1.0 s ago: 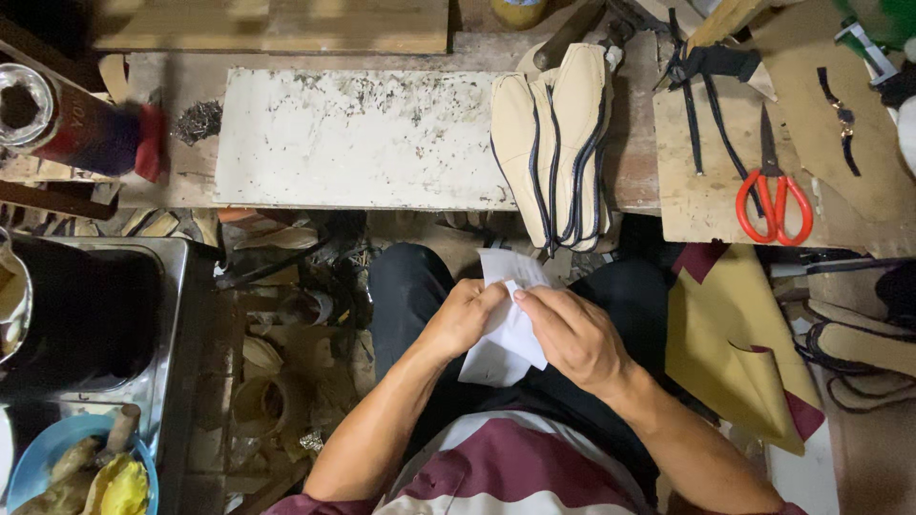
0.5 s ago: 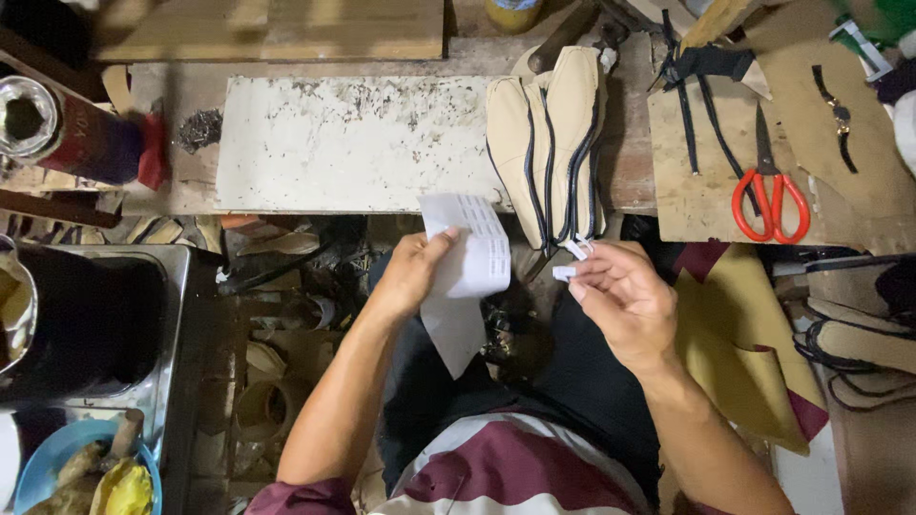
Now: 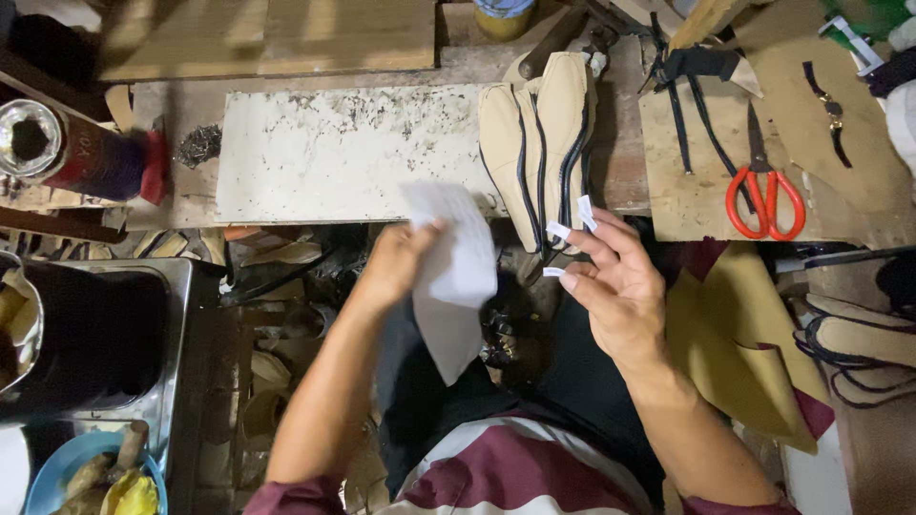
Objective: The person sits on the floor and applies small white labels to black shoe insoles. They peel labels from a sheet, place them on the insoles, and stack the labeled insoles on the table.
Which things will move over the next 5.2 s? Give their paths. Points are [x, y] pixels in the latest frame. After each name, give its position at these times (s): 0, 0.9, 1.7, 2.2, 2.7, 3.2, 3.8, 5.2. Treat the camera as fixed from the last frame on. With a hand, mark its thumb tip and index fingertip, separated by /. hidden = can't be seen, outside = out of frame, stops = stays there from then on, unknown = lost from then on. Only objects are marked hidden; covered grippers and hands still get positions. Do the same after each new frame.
white label sheet: [454, 278] [375, 99] stops
black insole with tan underside: hidden hidden [488, 168] [454, 166] [363, 136] [515, 225] [531, 223] [610, 189]
black insole with tan underside: [504, 157] [505, 142] [477, 157] [427, 162] [318, 127] [473, 213] [491, 219] [501, 245]
black insole with tan underside: hidden hidden [503, 168] [493, 174] [486, 147] stops
black insole with tan underside: hidden hidden [523, 166] [515, 193] [516, 199] hidden hidden hidden
small white label: [552, 272] [568, 282] [568, 264] [545, 251] [556, 250] [530, 252] [530, 254] [603, 202]
small white label: [558, 230] [592, 232] [592, 216] [570, 199] [584, 201] [567, 197] hidden hidden
small white label: [587, 217] [612, 227] [613, 212] [591, 195] [602, 197] [580, 195] [583, 194] [666, 140]
small white label: [584, 205] [631, 215] [633, 201] [616, 180] [628, 185] [617, 179] [622, 186] [689, 147]
left hand: [438, 224]/[454, 232] [560, 202]/[498, 147] [489, 181]/[471, 155] [470, 214]/[438, 187] [373, 168]/[334, 143] [513, 270]/[492, 223] [529, 277]/[511, 233] [515, 268]/[512, 239]
right hand: [567, 279]/[592, 224] [584, 285]/[620, 236] [582, 269]/[619, 218] [559, 255]/[598, 202] [569, 254]/[608, 204] [544, 256]/[582, 202] [545, 252]/[570, 211] [609, 218]/[669, 156]

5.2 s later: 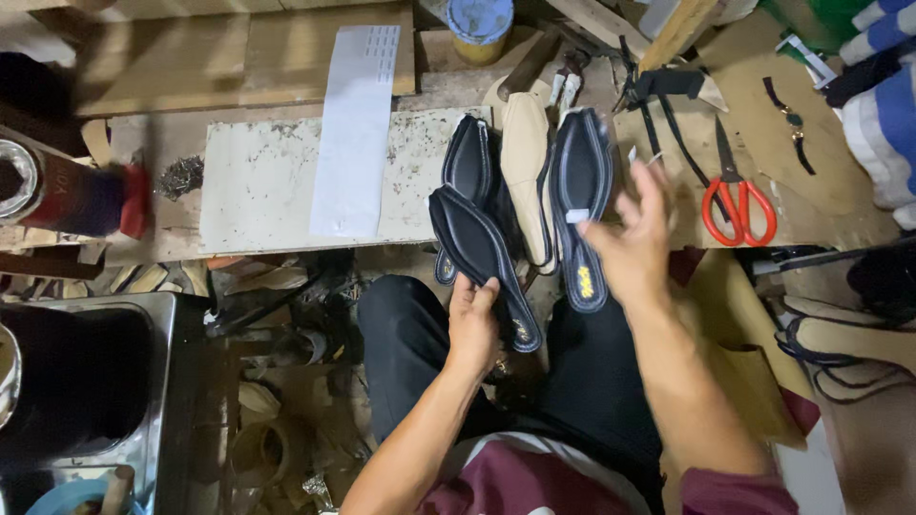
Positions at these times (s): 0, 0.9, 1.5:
black insole with tan underside: [582, 203] [614, 178] [614, 178]
black insole with tan underside: [482, 262] [505, 260] [513, 261]
small white label: [577, 216] [611, 182] [611, 182]
small white label: [633, 154] [541, 248] hidden
small white label: [654, 160] [595, 198] [554, 223]
left hand: [497, 283]/[493, 255] [528, 307]/[519, 257] [528, 308]/[523, 266]
right hand: [584, 230]/[636, 169] [534, 279]/[554, 232] [531, 282]/[560, 229]

